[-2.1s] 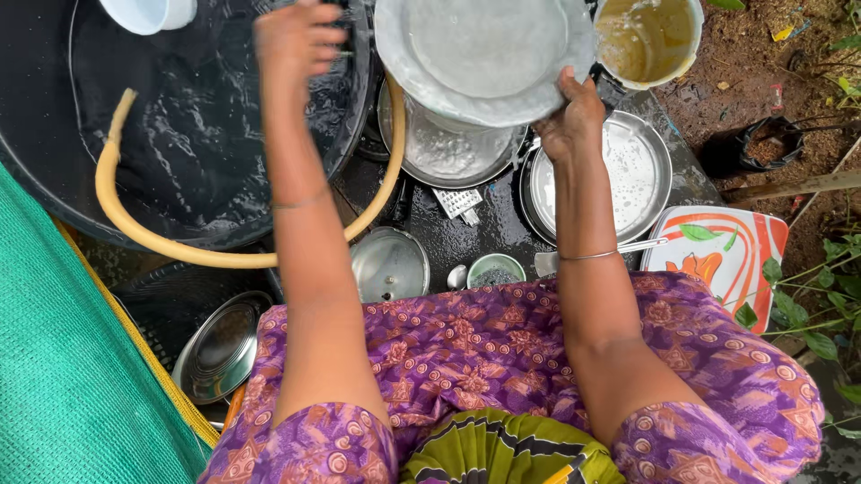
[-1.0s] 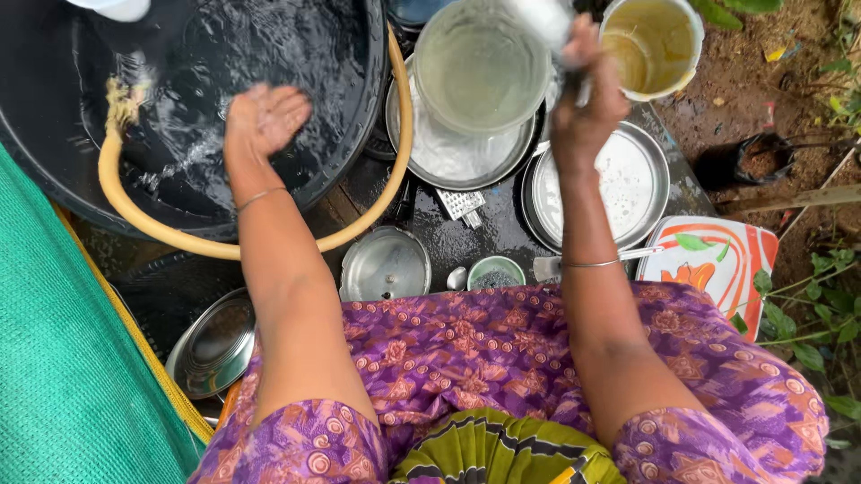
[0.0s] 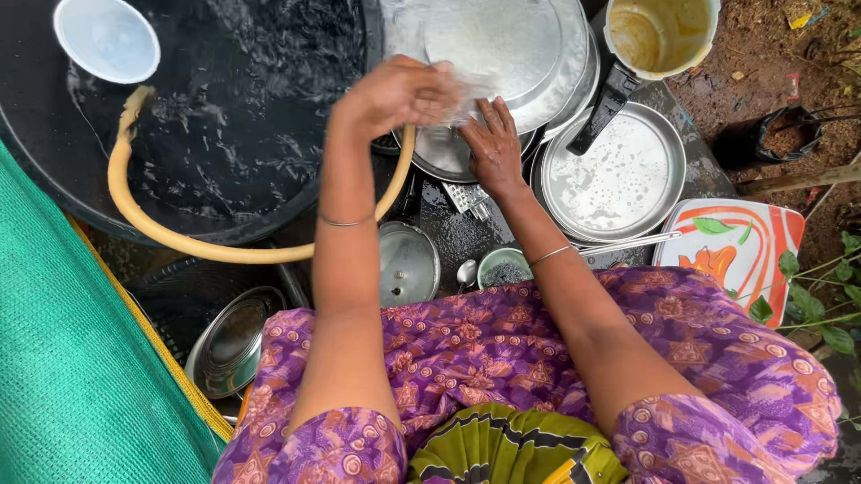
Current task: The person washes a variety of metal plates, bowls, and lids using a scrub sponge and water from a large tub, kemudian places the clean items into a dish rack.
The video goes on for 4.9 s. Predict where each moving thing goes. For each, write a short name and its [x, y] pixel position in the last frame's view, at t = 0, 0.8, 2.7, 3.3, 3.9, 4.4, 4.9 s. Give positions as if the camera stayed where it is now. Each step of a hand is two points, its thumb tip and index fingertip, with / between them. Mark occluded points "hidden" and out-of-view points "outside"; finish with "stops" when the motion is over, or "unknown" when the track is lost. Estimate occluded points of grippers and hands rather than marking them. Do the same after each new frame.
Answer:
wide aluminium lid: [492, 47] [486, 45] [258, 222] [272, 199] [247, 222] [263, 245] hidden
left hand: [431, 68]/[441, 92] [415, 62]/[427, 78] [173, 253]/[156, 257] [227, 278]/[227, 265] [225, 288]/[231, 274] [225, 295]/[234, 285] [200, 233]/[207, 243]
right hand: [481, 136]/[457, 123] [505, 119]/[467, 88] [529, 124]/[521, 79] [510, 130]/[518, 89] [508, 129]/[523, 90] [512, 128]/[527, 90] [594, 134]/[618, 122]

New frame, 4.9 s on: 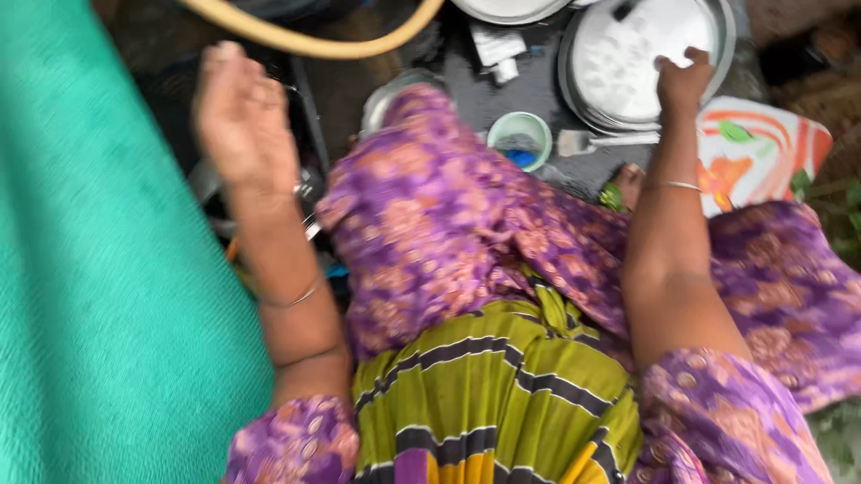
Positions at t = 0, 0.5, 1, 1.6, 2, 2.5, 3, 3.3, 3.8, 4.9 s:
round steel plate: [643, 54] [643, 54] [643, 54] [643, 54] [643, 54] [657, 89] [656, 90] [654, 95] outside outside
left hand: [227, 48]/[234, 63] [627, 42]/outside [537, 115]/[525, 86] [528, 156]/[524, 133] [533, 157]/[528, 139] [529, 157]/[525, 139] [536, 158]/[531, 139] [537, 148]/[535, 130] outside outside
right hand: [658, 56]/[688, 47] [649, 139]/[661, 151] [587, 152]/[592, 135] [591, 156]/[591, 149] [588, 146]/[592, 141] [597, 140]/[604, 142] [589, 138]/[594, 136] [588, 121]/[597, 117] outside outside

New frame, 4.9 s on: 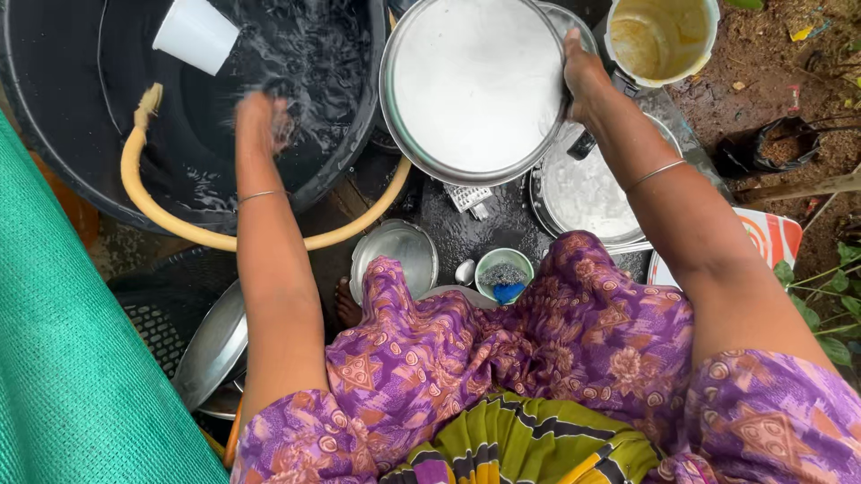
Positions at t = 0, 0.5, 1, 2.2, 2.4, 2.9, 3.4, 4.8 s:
round steel plate: [475, 86] [470, 83] [584, 22] [484, 70] [482, 67] [484, 69] [560, 39] [222, 248]
left hand: [266, 94]/[284, 101] [358, 25]/[374, 40] [275, 76]/[304, 87] [402, 75]/[413, 82] [252, 74]/[271, 83] [372, 108]/[392, 134] [308, 56]/[321, 49] [175, 291]/[176, 295]
right hand: [572, 23]/[548, 49] [548, 22]/[540, 48] [601, 3]/[607, 3] [467, 128]/[468, 118] [494, 135]/[508, 125] [507, 142]/[495, 135] [555, 97]/[540, 100] [522, 117]/[516, 118]

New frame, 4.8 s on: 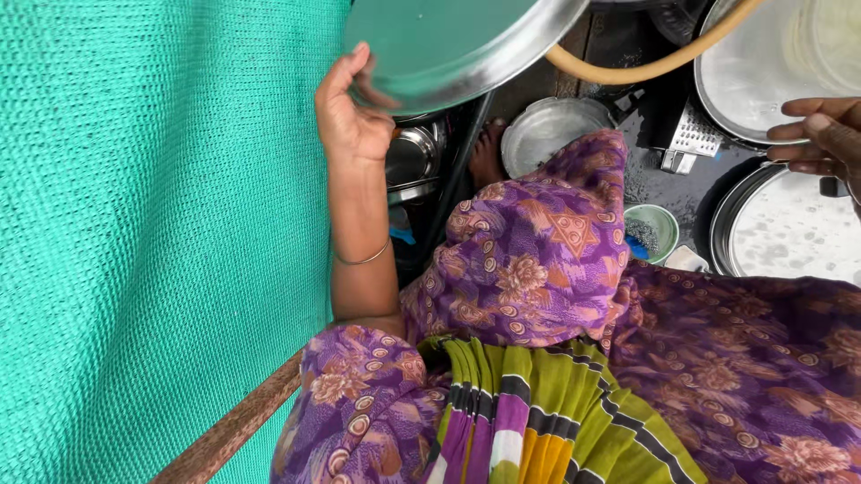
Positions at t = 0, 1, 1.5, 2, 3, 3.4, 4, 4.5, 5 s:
round steel plate: [457, 34] [442, 107] stops
round steel plate: [800, 229] [800, 229] [800, 229] [802, 233] [857, 257] outside outside outside outside
blue sponge with steel wool: [639, 242] [639, 242] [639, 242] [639, 242] [639, 242] [639, 242] [668, 247] [726, 237] outside
left hand: [358, 49]/[354, 55] [421, 84]/[408, 65] [734, 126]/[727, 124] [668, 198]/[660, 190] [737, 207]/[771, 166] [752, 173]/[760, 156] [737, 152]/[733, 142] [732, 142]/[722, 135] [729, 168]/[738, 153]
right hand: [815, 118]/[793, 115] outside/[854, 135] [673, 262]/[682, 269] [670, 269]/[675, 283] outside [757, 238]/[767, 228] [620, 254]/[625, 233] [715, 219]/[708, 214] outside

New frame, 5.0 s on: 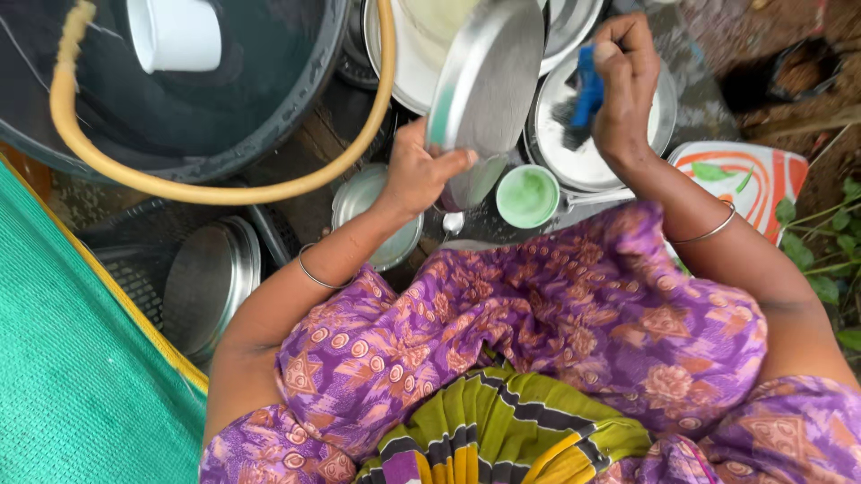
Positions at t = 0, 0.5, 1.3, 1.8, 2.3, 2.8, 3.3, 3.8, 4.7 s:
round steel plate: [487, 83] [492, 114] [463, 161] [535, 42] [472, 46] [471, 30] [477, 11] [463, 37] [521, 78]
blue sponge with steel wool: [583, 94] [550, 48] [470, 139] outside [547, 9] [527, 97] outside [480, 81] [423, 131]
left hand: [469, 154]/[469, 137] [491, 158]/[490, 148] [485, 171]/[471, 164] [475, 163]/[466, 159] [434, 118]/[437, 62] [449, 131]/[447, 78] [315, 48]/[345, 22] [348, 54]/[344, 17] [411, 85]/[401, 30]
right hand: [607, 53]/[600, 60] [500, 49]/[509, 35] [495, 43]/[510, 57] outside outside [524, 19]/outside outside [483, 91]/[483, 44] [436, 173]/[421, 110]

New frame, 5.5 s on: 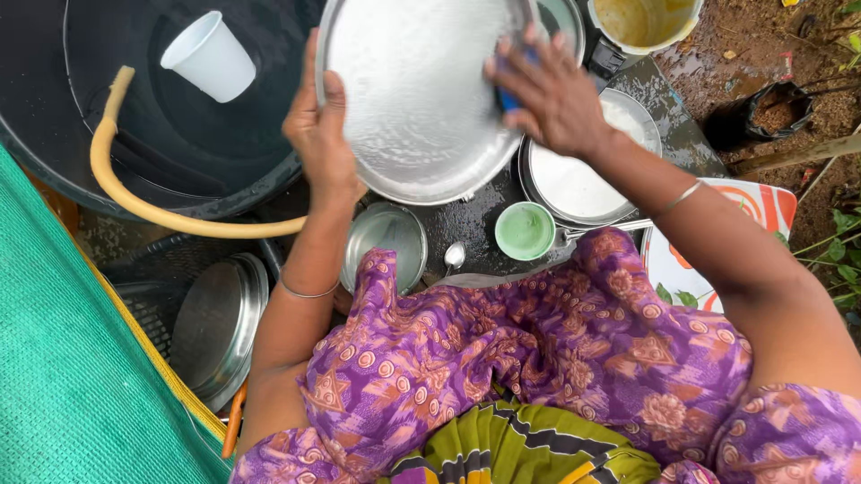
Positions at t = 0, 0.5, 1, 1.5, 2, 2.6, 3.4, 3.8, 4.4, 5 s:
round steel plate: [428, 87] [465, 139] [484, 99] [448, 65] stops
round steel plate: [585, 168] [585, 168] [585, 168] [585, 168] [585, 168] [648, 132] [654, 130] [747, 101] [711, 117] [685, 108]
blue sponge with steel wool: [511, 83] [536, 208] [524, 180] [571, 231] [573, 230] hidden hidden [572, 223] [559, 211] [651, 166]
left hand: [344, 81]/[330, 42] [385, 128]/[391, 114] [428, 143]/[401, 119] [401, 101]/[390, 102] [468, 191]/[448, 180] [478, 208]/[469, 196] [491, 213]/[492, 201] [530, 211]/[518, 203] [546, 189]/[540, 185] [541, 192]/[529, 175]
right hand: [495, 126]/[487, 67] [522, 213]/[512, 200] [513, 181]/[532, 162] [576, 238]/[574, 220] [572, 235]/[578, 222] [574, 234]/[573, 221] [583, 255]/[586, 246] [566, 234]/[570, 222] [553, 226]/[561, 210] [627, 181]/[640, 170]

